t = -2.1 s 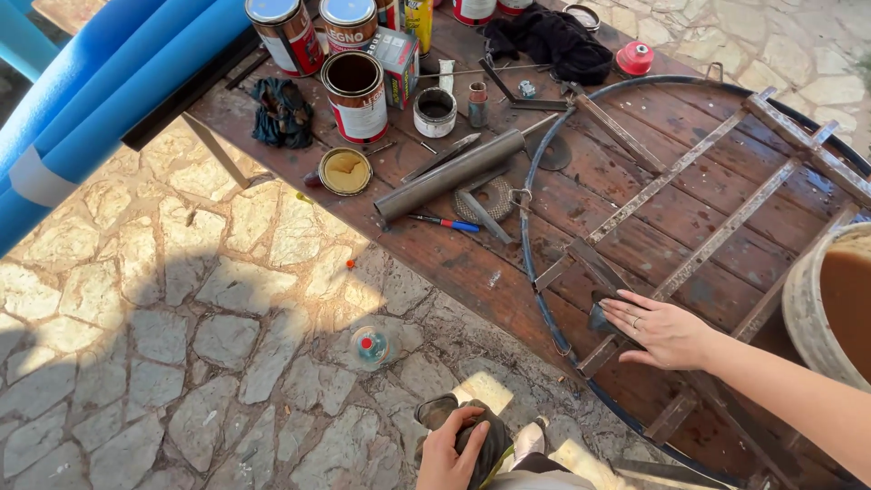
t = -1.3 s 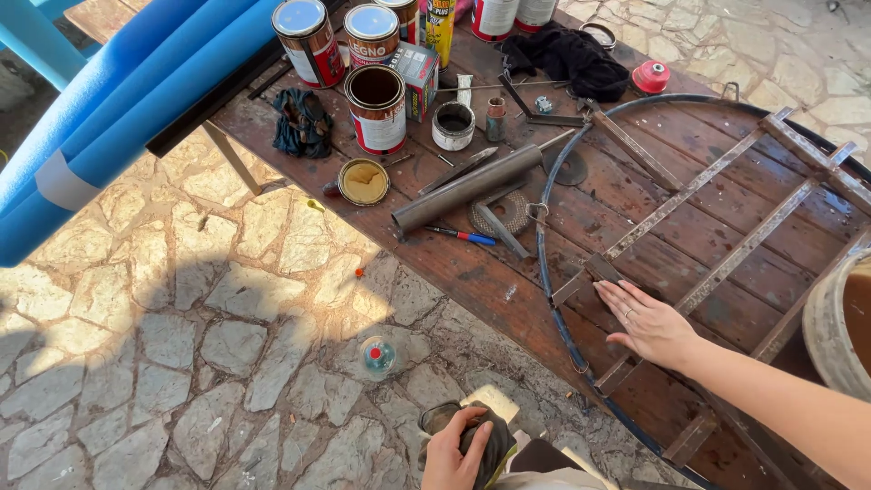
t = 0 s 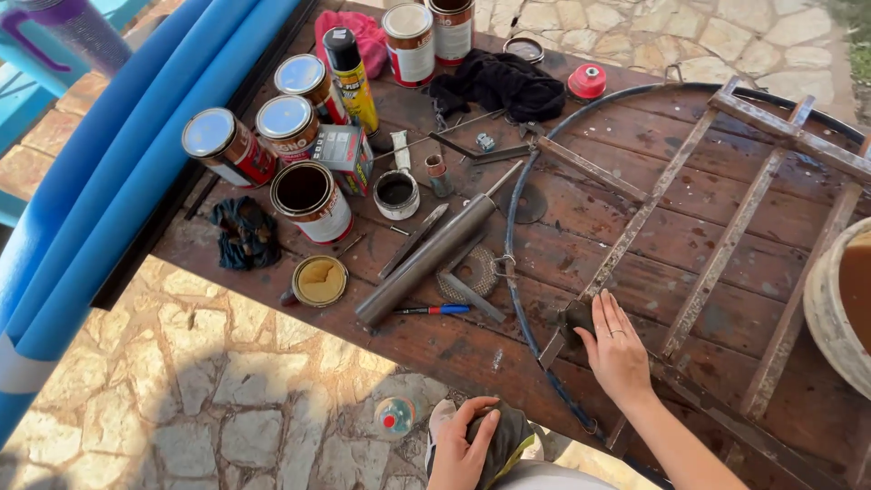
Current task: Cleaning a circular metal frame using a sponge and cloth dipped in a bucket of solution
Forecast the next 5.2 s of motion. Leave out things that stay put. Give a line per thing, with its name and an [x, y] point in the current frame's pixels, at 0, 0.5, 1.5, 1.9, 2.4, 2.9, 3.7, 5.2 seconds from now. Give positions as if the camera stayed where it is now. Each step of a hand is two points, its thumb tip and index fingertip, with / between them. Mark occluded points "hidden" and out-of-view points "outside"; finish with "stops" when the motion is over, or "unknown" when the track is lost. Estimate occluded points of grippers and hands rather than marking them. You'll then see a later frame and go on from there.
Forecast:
dark abrasive sponge pad: [585, 321] [582, 314] [583, 309] [571, 310] [604, 324] [645, 357] [666, 383] [664, 372]
black and yellow-green work gloves: [498, 436] [462, 399] [482, 365] stops
left hand: [495, 412]/[498, 403] [462, 367]/[471, 365] [530, 318]/[512, 327] stops
right hand: [577, 331]/[593, 299] [572, 324]/[599, 296] [565, 320]/[596, 292] [559, 314]/[588, 286] [585, 330]/[612, 298] [619, 356]/[645, 323] [670, 392]/[667, 353] [635, 383]/[664, 348]

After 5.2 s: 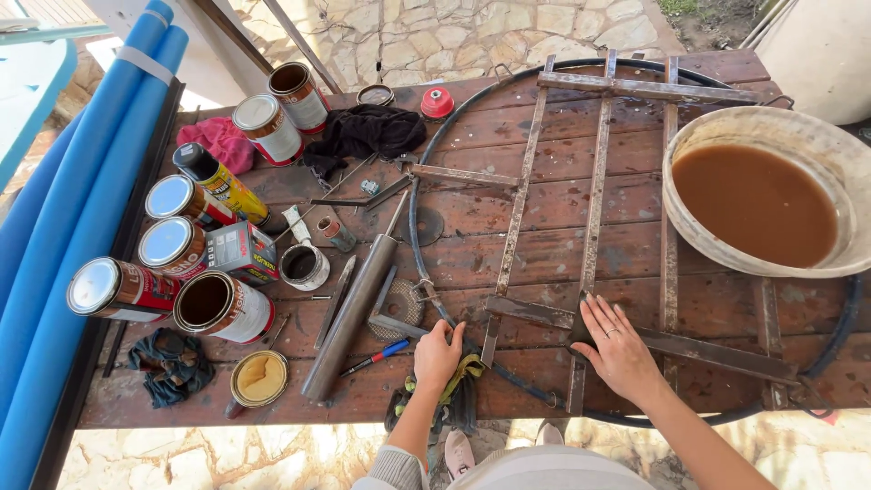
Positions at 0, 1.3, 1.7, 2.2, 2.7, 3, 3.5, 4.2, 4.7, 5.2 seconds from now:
dark abrasive sponge pad: [585, 324] [581, 318] [527, 303] [538, 304] [495, 297] [554, 305] [632, 319] [638, 332] [605, 315] [651, 332]
right hand: [569, 344]/[576, 304] [560, 331]/[564, 298] [518, 323]/[518, 291] [520, 323]/[522, 289] [490, 316]/[487, 287] [535, 329]/[532, 293] [600, 341]/[603, 307] [625, 349]/[619, 312] [591, 339]/[591, 307] [625, 353]/[629, 318]

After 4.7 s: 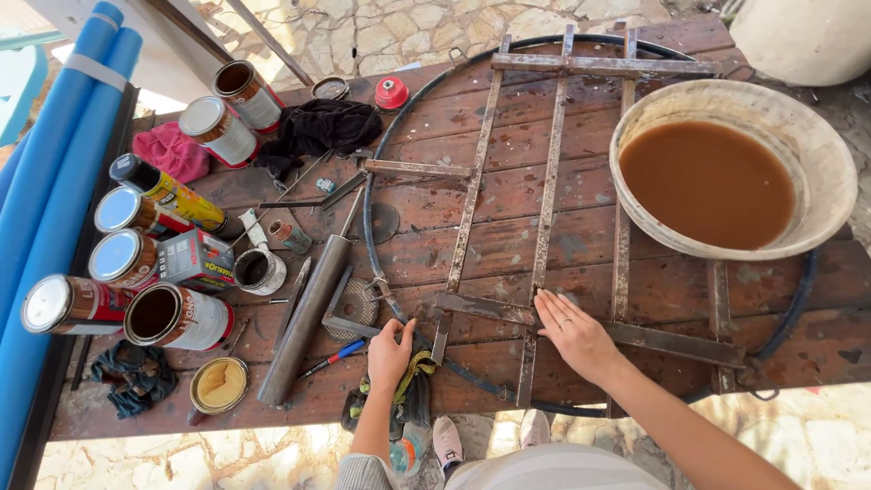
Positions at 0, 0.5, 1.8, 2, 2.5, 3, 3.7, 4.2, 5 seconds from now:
dark abrasive sponge pad: [555, 309] [601, 325] [719, 205] [731, 186] [600, 326] [588, 326] [604, 327] [591, 327] [627, 323]
right hand: [543, 333]/[541, 302] [577, 346]/[579, 311] [716, 206]/[715, 203] [750, 181]/[748, 172] [608, 320]/[593, 286] [572, 341]/[571, 313] [591, 349]/[582, 320] [584, 348]/[579, 320] [612, 347]/[608, 323]

